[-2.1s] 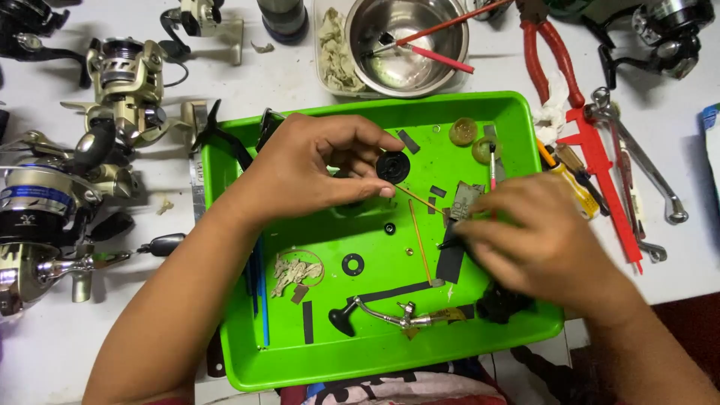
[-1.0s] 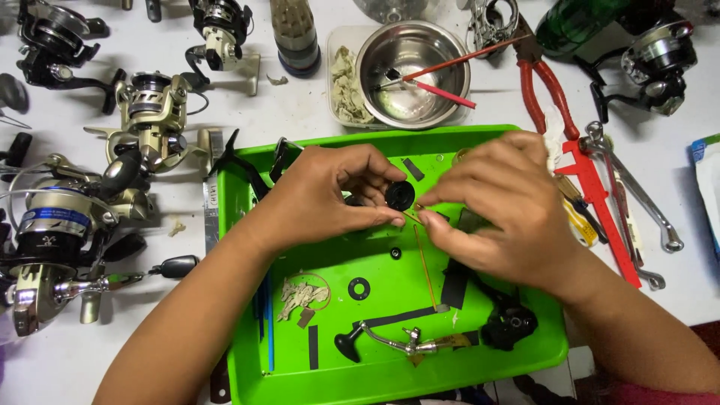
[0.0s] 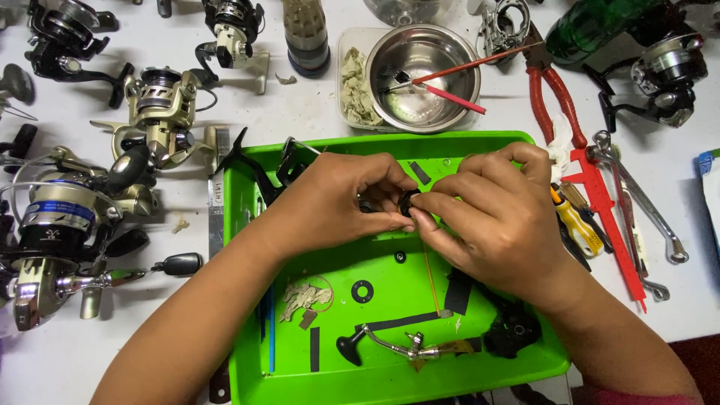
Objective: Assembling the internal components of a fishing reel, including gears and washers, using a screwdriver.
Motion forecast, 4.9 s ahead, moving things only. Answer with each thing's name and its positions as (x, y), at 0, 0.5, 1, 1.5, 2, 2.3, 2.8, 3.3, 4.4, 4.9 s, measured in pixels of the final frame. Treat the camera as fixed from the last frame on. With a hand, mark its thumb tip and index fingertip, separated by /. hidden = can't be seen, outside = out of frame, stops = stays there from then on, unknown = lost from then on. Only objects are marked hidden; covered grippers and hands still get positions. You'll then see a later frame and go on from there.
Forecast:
small brass nut: (418, 205) (413, 201) (411, 199) (408, 196) (409, 200) (407, 203) (405, 203) (406, 206) stops
right hand: (413, 200)/(420, 202) (427, 207)/(422, 203) (421, 209)/(416, 206) (445, 183)/(446, 173) (440, 178)/(454, 182) (440, 181)/(442, 174) (473, 179)/(440, 148) (461, 181)/(431, 165) (452, 177)/(445, 172) (451, 177)/(443, 170)

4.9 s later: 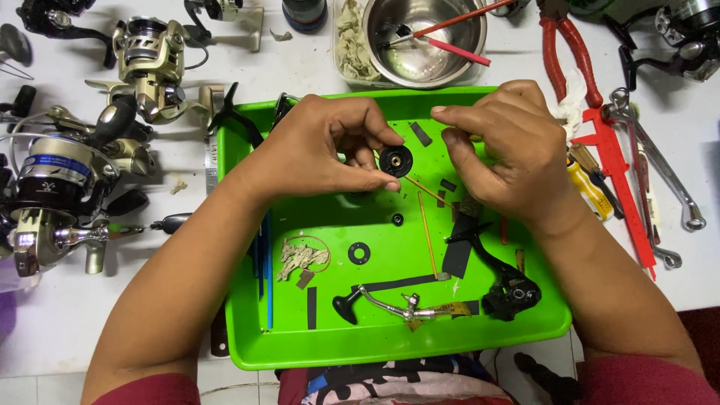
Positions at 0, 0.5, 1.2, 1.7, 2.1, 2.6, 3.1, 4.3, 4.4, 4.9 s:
black round drag knob: (395, 161) (388, 178) (350, 223) (400, 176) (431, 144) (412, 141) stops
small brass nut: (395, 161) (388, 178) (350, 223) (400, 175) (431, 146) (412, 143) stops
pink-handled grease brush: (503, 228) (503, 228) (503, 228) (503, 228) (503, 228) (513, 187) (591, 151) (553, 139) stops
left hand: (394, 189)/(393, 151) (386, 208)/(397, 160) (350, 251)/(357, 212) (397, 207)/(407, 156) (423, 176)/(437, 126) (408, 172)/(420, 123) (406, 175)/(418, 124) (403, 177)/(412, 129) stops
right hand: (447, 126)/(438, 117) (447, 125)/(439, 113) (440, 127)/(431, 121) (602, 74)/(610, 55) (521, 196)/(516, 181) (516, 186)/(505, 190) (562, 153)/(571, 154) (533, 145)/(535, 144) stops

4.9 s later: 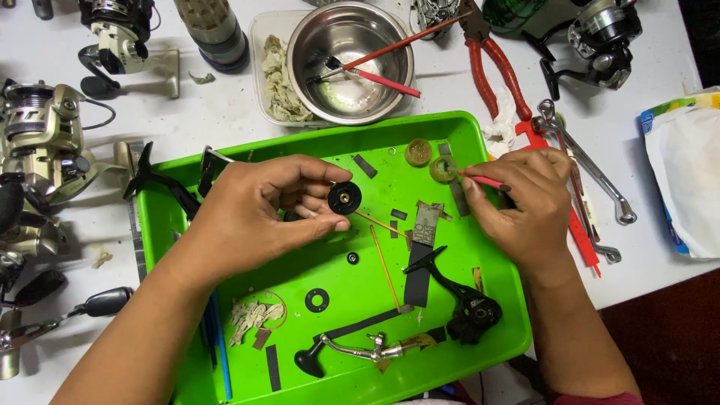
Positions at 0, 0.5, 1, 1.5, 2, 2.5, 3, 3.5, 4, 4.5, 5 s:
pink-handled grease brush: (481, 179) (486, 180) (539, 167) (464, 222) (409, 232) (406, 231) (401, 235) (401, 238) (398, 237) (408, 228) (405, 232)
right hand: (468, 175)/(468, 174) (470, 173)/(472, 172) (523, 171)/(528, 159) (436, 219)/(435, 207) (392, 225)/(391, 212) (386, 217)/(389, 211) (384, 221)/(383, 212) (377, 224)/(383, 217) (376, 229)/(369, 214) (382, 217)/(384, 205) (378, 222)/(379, 213)

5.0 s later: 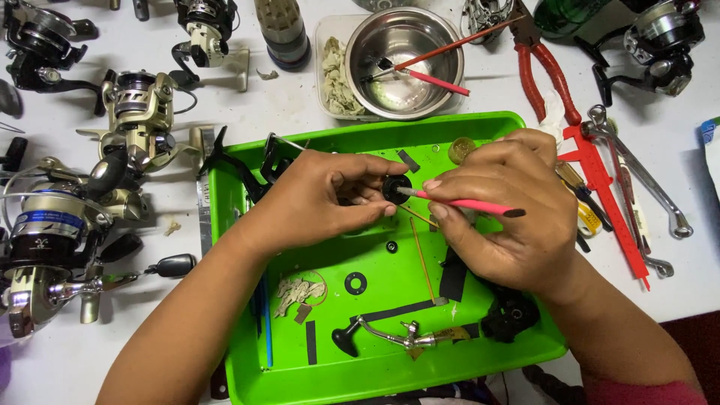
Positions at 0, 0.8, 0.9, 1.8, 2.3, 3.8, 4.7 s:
pink-handled grease brush: (462, 202) (465, 204) (471, 198) (470, 201) (471, 202) (501, 194) (504, 172)
right hand: (432, 200)/(433, 191) (429, 202)/(430, 194) (437, 196)/(438, 190) (432, 203)/(437, 195) (433, 200)/(437, 193) (456, 185)/(461, 182) (467, 172)/(469, 161)

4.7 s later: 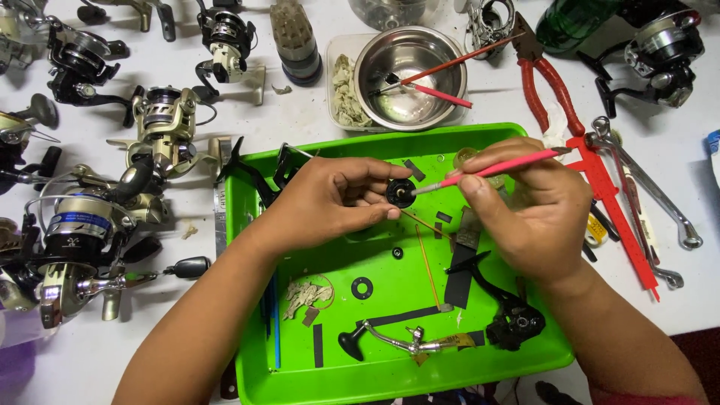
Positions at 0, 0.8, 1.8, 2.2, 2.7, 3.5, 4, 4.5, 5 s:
black round drag knob: (401, 192) (399, 186) (394, 179) (392, 179) (392, 180) (387, 188) (389, 189) (390, 189) (393, 193)
small brass nut: (401, 192) (399, 186) (394, 179) (392, 179) (392, 181) hidden hidden hidden hidden
pink-handled grease brush: (489, 171) (607, 191) (503, 207) (502, 272) stops
small black retainer cap: (397, 253) (397, 253) (397, 253) (396, 254) (419, 242) (388, 182) (392, 183) (394, 185) (399, 194)
left hand: (392, 212)/(409, 175) (394, 211)/(405, 169) (390, 203)/(398, 159) (389, 202)/(398, 159) (390, 206)/(402, 161) (391, 211)/(401, 169) (391, 213)/(399, 171) (386, 206)/(400, 171) (393, 214)/(409, 176)
right hand: (466, 178)/(468, 168) (592, 186)/(597, 186) (497, 247)/(489, 229) (402, 263)/(393, 241) (420, 255)/(409, 237) (396, 195)/(386, 185) (399, 195)/(392, 184) (401, 195)/(390, 184) (400, 206)/(400, 186)

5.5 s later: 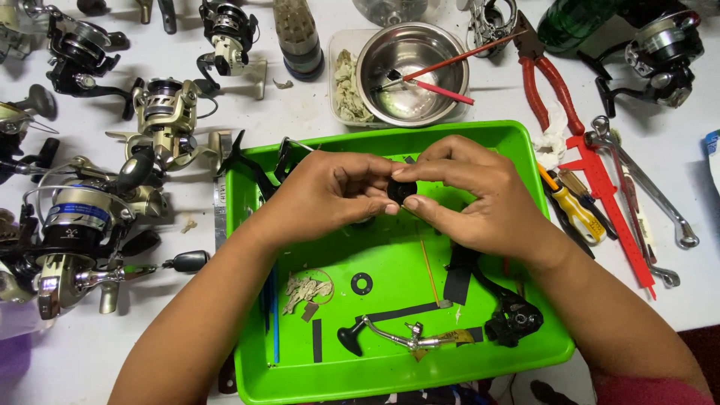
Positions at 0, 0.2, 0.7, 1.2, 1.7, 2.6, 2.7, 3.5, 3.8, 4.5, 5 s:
black round drag knob: (401, 190) (398, 191) (397, 194) (395, 185) (397, 185) (402, 193) (402, 193) (405, 197) (404, 197) (381, 164) (382, 167)
small black retainer cap: (404, 190) (400, 192) (398, 196) (397, 186) (400, 188) (401, 194) (401, 194) (405, 198) (404, 198) (378, 168) (376, 172)
left hand: (393, 211)/(409, 174) (394, 211)/(409, 176) (391, 206)/(409, 179) (391, 195)/(405, 167) (396, 197)/(399, 175) (397, 210)/(418, 174) (397, 210)/(419, 174) (398, 212)/(417, 180) (396, 211)/(416, 179) (381, 170)/(386, 148) (382, 172)/(391, 147)
right hand: (407, 202)/(397, 172) (407, 202)/(398, 187) (408, 202)/(397, 187) (408, 201)/(407, 169) (404, 203)/(402, 177) (412, 199)/(407, 181) (413, 200)/(406, 180) (412, 205)/(409, 187) (411, 205)/(408, 187) (405, 241)/(389, 236) (358, 290)/(364, 275)

